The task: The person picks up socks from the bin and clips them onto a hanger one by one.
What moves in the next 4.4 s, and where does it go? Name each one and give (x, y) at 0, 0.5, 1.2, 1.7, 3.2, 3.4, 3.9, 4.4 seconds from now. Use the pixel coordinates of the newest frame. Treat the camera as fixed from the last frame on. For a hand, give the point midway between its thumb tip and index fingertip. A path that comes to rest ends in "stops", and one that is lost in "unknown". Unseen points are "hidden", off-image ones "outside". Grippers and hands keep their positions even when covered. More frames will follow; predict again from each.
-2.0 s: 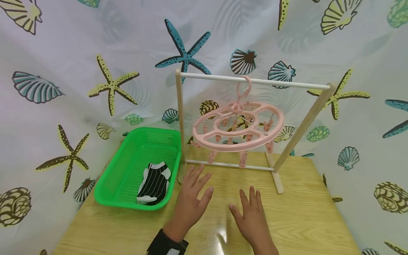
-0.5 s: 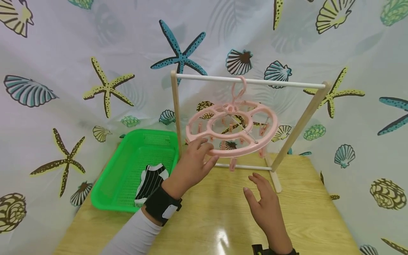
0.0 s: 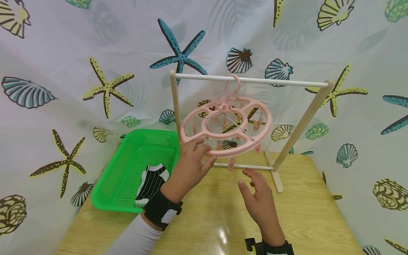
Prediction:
pink round clip hanger: (226, 125) (227, 125) (234, 129) (236, 130) (240, 126) stops
left hand: (214, 153) (214, 153) (216, 151) (215, 152) (154, 158) (153, 162) (156, 168) (154, 165)
right hand: (240, 172) (242, 166) (233, 161) (227, 162) (231, 165) stops

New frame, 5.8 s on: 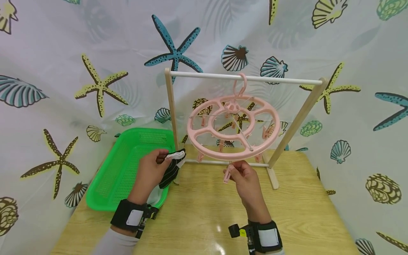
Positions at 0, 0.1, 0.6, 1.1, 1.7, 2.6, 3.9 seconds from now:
black sock with white stripes: (170, 171) (173, 172) (150, 179) (149, 179) (151, 178) (169, 174) (217, 195)
left hand: (174, 154) (175, 155) (153, 156) (152, 157) (152, 158) (172, 160) (221, 177)

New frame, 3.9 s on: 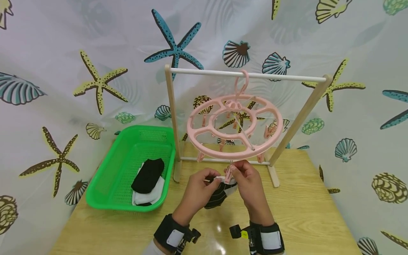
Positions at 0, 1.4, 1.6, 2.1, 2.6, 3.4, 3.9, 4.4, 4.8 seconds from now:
black sock with white stripes: (219, 193) (218, 195) (219, 194) (223, 193) (227, 185) (218, 187) (219, 186) (218, 180) (218, 180)
left hand: (222, 175) (222, 151) (223, 151) (222, 153) (219, 151) (215, 151) (215, 152) (213, 152) (212, 153)
right hand: (230, 164) (227, 163) (228, 163) (227, 162) (234, 164) (260, 153) (247, 153) (246, 155) (245, 159)

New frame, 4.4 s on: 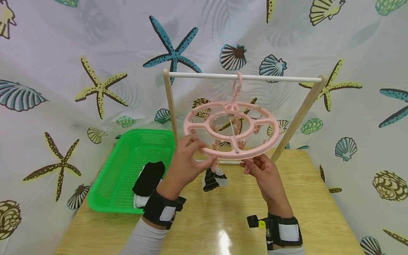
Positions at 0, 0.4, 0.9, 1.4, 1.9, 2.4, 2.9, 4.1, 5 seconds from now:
pink round clip hanger: (231, 127) (228, 127) (226, 126) (229, 125) (240, 124) (232, 125) (238, 124) (238, 125) (235, 126)
plain black sock: (149, 178) (149, 178) (149, 178) (149, 178) (149, 178) (149, 178) (157, 174) (183, 167) (223, 194)
left hand: (212, 153) (210, 154) (210, 152) (207, 149) (173, 134) (156, 155) (154, 165) (177, 156) (227, 182)
right hand: (244, 156) (244, 160) (245, 163) (246, 162) (243, 163) (240, 165) (240, 165) stops

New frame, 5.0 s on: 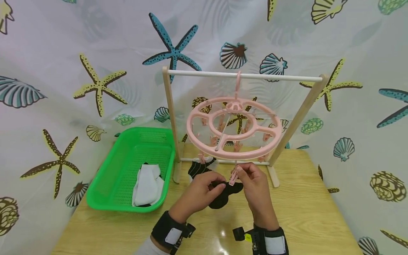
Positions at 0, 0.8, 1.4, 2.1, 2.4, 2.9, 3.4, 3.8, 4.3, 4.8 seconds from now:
plain black sock: (221, 195) (221, 196) (219, 197) (221, 198) (220, 195) (228, 181) (217, 189) (213, 175) (209, 185) (206, 175)
left hand: (226, 182) (227, 177) (223, 173) (230, 156) (229, 155) (227, 155) (221, 153) (218, 153) (215, 152) (213, 152)
right hand: (235, 165) (234, 167) (233, 166) (231, 166) (230, 164) (233, 166) (247, 170) (261, 163) (243, 162) (238, 166)

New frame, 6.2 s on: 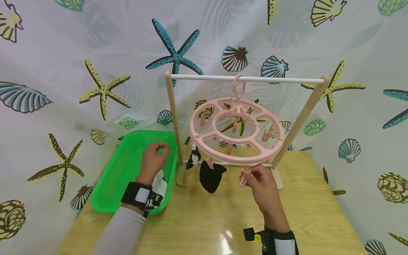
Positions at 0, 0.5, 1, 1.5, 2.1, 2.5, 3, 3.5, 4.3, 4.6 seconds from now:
plain white sock: (160, 184) (160, 184) (154, 182) (160, 175) (172, 162) (200, 191) (223, 203) (229, 199) stops
left hand: (171, 146) (157, 166) (157, 168) (166, 160) (180, 165) (202, 185) (224, 192) (231, 188) (234, 181) (234, 182)

